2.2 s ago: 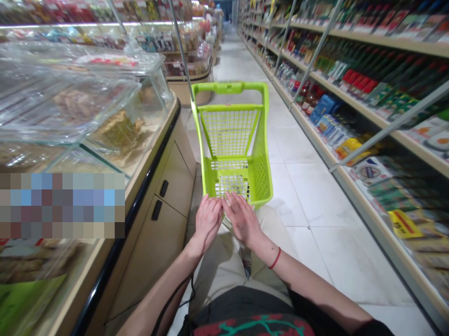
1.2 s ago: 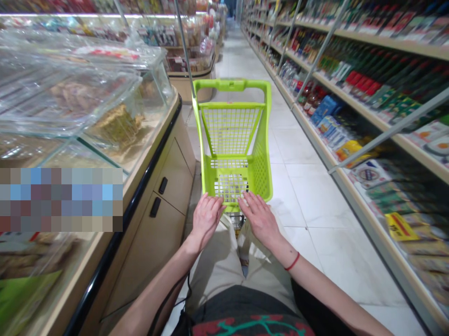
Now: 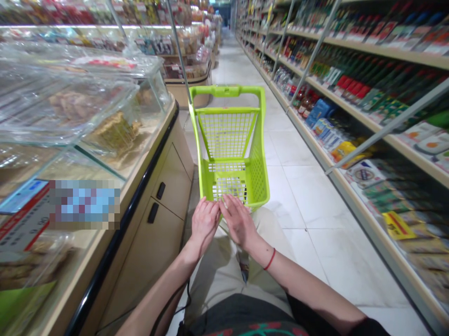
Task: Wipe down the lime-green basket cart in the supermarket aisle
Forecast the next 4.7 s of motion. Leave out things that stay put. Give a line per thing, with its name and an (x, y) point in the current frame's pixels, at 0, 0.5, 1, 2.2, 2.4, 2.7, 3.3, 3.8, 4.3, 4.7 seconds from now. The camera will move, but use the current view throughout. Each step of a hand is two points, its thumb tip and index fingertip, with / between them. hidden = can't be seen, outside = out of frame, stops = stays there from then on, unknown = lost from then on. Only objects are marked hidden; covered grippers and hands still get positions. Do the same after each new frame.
right hand: (228, 215)/(218, 201) (252, 215)/(238, 200) (234, 216)/(222, 205) (242, 216)/(228, 202) (230, 215)/(219, 201) (244, 215)/(230, 205) (229, 214)/(219, 203) (230, 215)/(218, 203) (250, 215)/(237, 203) (228, 215)/(216, 204)

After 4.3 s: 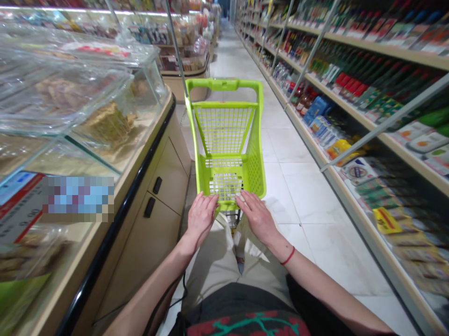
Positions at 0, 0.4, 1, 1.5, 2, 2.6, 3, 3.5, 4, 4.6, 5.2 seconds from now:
right hand: (246, 210)/(234, 198) (225, 210)/(213, 199) (236, 209)/(225, 198) (232, 210)/(220, 199) (224, 209)/(213, 199) (249, 208)/(236, 198) (223, 210)/(212, 199) (247, 209)/(234, 199) (229, 211)/(218, 200) (227, 209)/(216, 199) (237, 210)/(224, 201)

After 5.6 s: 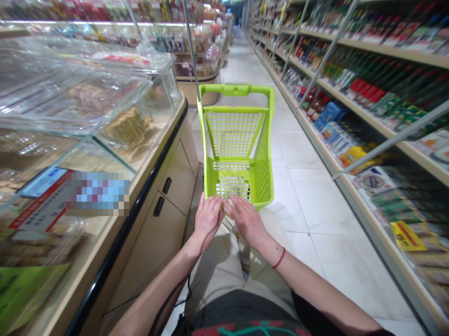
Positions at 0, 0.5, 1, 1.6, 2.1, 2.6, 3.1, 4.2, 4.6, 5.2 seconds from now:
left hand: (222, 208)/(224, 201) (226, 208)/(225, 201) (224, 208)/(224, 200) (230, 215)/(234, 202) (231, 215)/(237, 200) (228, 214)/(235, 200) (238, 219)/(244, 203) (230, 217)/(236, 201) (232, 217)/(237, 200) (228, 217)/(234, 197)
right hand: (233, 212)/(223, 202) (252, 213)/(239, 202) (255, 214)/(241, 204) (241, 212)/(231, 201) (256, 214)/(242, 200) (265, 214)/(249, 201) (251, 212)/(240, 200) (270, 206)/(252, 200) (249, 208)/(237, 197) (237, 211)/(229, 197)

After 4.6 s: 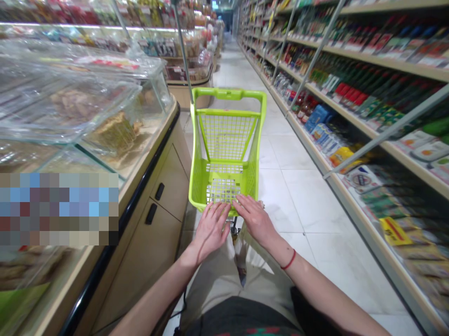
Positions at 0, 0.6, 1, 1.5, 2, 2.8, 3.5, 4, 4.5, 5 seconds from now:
left hand: (227, 222)/(232, 205) (223, 222)/(228, 202) (221, 219)/(228, 203) (224, 221)/(229, 202) (226, 223)/(231, 203) (226, 222)/(231, 204) (217, 220)/(224, 205) stops
right hand: (244, 212)/(231, 201) (232, 215)/(223, 202) (258, 213)/(242, 204) (231, 214)/(221, 201) (239, 215)/(228, 202) (242, 215)/(230, 204) (261, 213)/(244, 204) (237, 215)/(227, 206) (226, 216)/(216, 204) (259, 214)/(244, 203)

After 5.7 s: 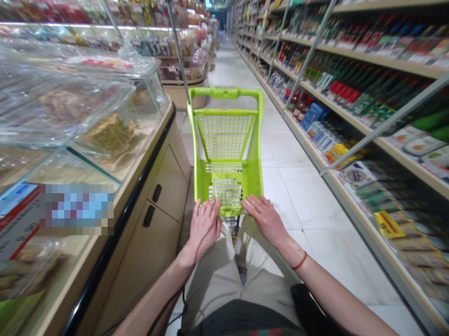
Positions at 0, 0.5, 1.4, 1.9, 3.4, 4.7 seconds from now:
right hand: (255, 212)/(241, 203) (226, 215)/(215, 205) (229, 215)/(219, 207) (259, 211)/(242, 204) (258, 214)/(241, 205) (240, 215)/(227, 204)

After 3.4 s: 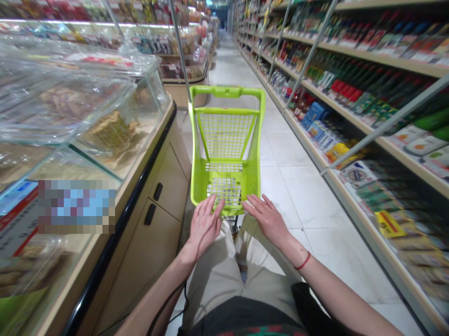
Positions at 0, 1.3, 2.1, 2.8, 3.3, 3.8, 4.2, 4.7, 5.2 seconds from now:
left hand: (217, 217)/(224, 200) (219, 218)/(221, 201) (217, 216)/(215, 203) (210, 210)/(208, 199) (215, 208)/(217, 202) (219, 209)/(219, 203) stops
right hand: (259, 213)/(242, 204) (241, 214)/(228, 203) (257, 212)/(238, 205) (258, 211)/(240, 205) (232, 212)/(220, 201) (257, 211)/(242, 199) (224, 213)/(212, 202) (261, 211)/(248, 197) (229, 214)/(217, 205)

